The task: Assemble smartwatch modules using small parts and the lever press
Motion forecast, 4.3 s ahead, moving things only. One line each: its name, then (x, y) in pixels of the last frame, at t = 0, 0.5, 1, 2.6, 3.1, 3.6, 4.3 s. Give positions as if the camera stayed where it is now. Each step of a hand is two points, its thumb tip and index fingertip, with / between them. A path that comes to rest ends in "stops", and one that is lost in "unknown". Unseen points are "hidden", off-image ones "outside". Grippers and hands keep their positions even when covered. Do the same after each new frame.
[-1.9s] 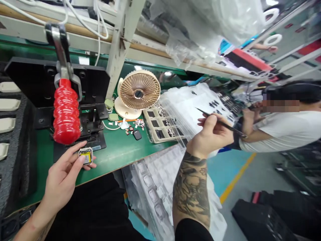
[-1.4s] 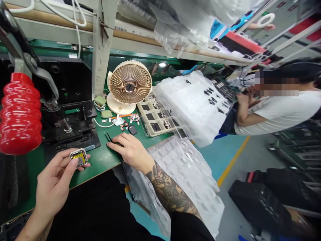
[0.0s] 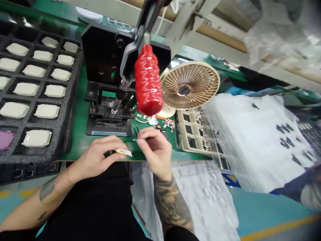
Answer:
smartwatch module with yellow battery: (123, 153) (118, 154) (119, 151) hidden hidden (114, 140) (116, 139)
cream watch back cover: hidden hidden hidden hidden hidden (231, 205) (116, 136)
right hand: (140, 139)/(142, 139) (124, 144)/(118, 142) (129, 149)/(124, 150) (206, 191)/(213, 192) (203, 189)/(209, 188) (231, 205)/(236, 200) (121, 144)/(120, 132)

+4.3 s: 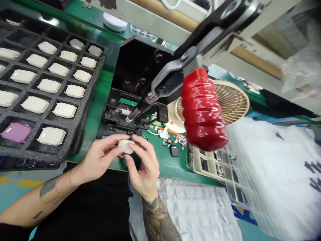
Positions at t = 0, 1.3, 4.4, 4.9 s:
black tweezers: (144, 146) (144, 146) (144, 146) (161, 170)
smartwatch module with yellow battery: (125, 149) (125, 159) hidden hidden
cream watch back cover: (126, 145) (126, 157) hidden hidden
left hand: (125, 149)/(129, 137) (124, 165)/(128, 152) (39, 27)/(36, 20) unknown

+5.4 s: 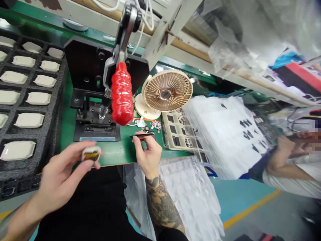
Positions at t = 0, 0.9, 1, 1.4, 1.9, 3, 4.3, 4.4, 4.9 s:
black tweezers: (143, 135) (133, 148) (131, 150) (133, 149) (135, 143) (247, 155) (127, 138) stops
smartwatch module with yellow battery: (91, 155) (104, 144) (103, 144) (104, 145) (100, 141) (104, 147) hidden hidden (108, 148)
left hand: (96, 154)/(98, 139) (107, 148)/(108, 134) (107, 148)/(108, 133) (107, 149)/(109, 134) (104, 144)/(105, 132) (107, 146)/(105, 134) unknown
right hand: (138, 138)/(136, 137) (119, 145)/(120, 142) (118, 146)/(119, 143) (119, 145)/(119, 142) (125, 142)/(125, 139) (240, 142)/(229, 150) (189, 141)/(186, 135) (187, 140)/(184, 134) (187, 140)/(183, 133)

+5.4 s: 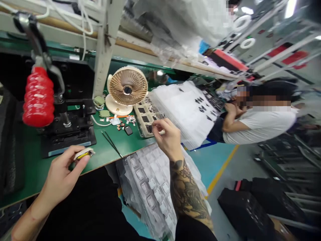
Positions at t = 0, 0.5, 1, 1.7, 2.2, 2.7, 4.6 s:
red-handled press lever: (39, 98) (39, 98) (39, 98) (39, 98) hidden hidden outside
smartwatch module with yellow battery: (84, 153) (88, 152) (87, 153) (78, 151) (81, 149) (84, 148) (87, 158)
cream watch back cover: hidden hidden hidden hidden (185, 169) (184, 161) (86, 156)
left hand: (89, 156)/(88, 151) (89, 154)/(93, 152) (89, 154)/(92, 157) (84, 154)/(81, 150) unknown
right hand: (154, 126)/(151, 125) (92, 150)/(89, 149) (93, 155)/(86, 146) (91, 167)/(92, 150) (178, 162)/(182, 163) (183, 159)/(183, 155) (75, 121)/(74, 108)

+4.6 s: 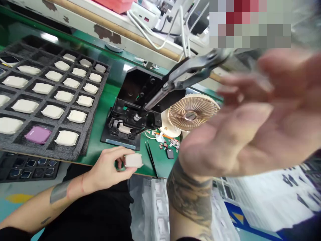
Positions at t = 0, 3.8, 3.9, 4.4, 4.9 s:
black tweezers: (151, 159) hidden (178, 161) (161, 158) (158, 163)
red-handled press lever: (240, 12) (184, 117) stops
smartwatch module with yellow battery: hidden (69, 136) (111, 169) (133, 150) (132, 150)
left hand: (133, 167)/(135, 156) (63, 131)/(74, 121) (106, 165)/(115, 160) (139, 156)/(136, 142) (138, 154)/(135, 146)

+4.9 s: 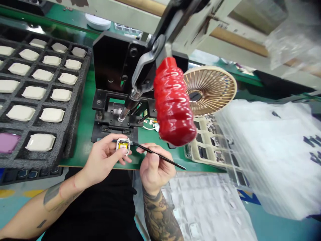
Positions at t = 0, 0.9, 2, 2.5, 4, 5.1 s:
black tweezers: (158, 155) (157, 157) outside (141, 142) (142, 139) (142, 139)
smartwatch module with yellow battery: (123, 146) (121, 145) (128, 155) (125, 154) (130, 157) hidden
left hand: (131, 149)/(128, 140) (130, 147)/(127, 142) (130, 156)/(129, 144) (128, 157)/(127, 153) (132, 159)/(134, 161) unknown
right hand: (152, 153)/(149, 149) (150, 153)/(146, 151) outside (152, 156)/(143, 148) (141, 158)/(134, 157) (183, 206)/(183, 197)

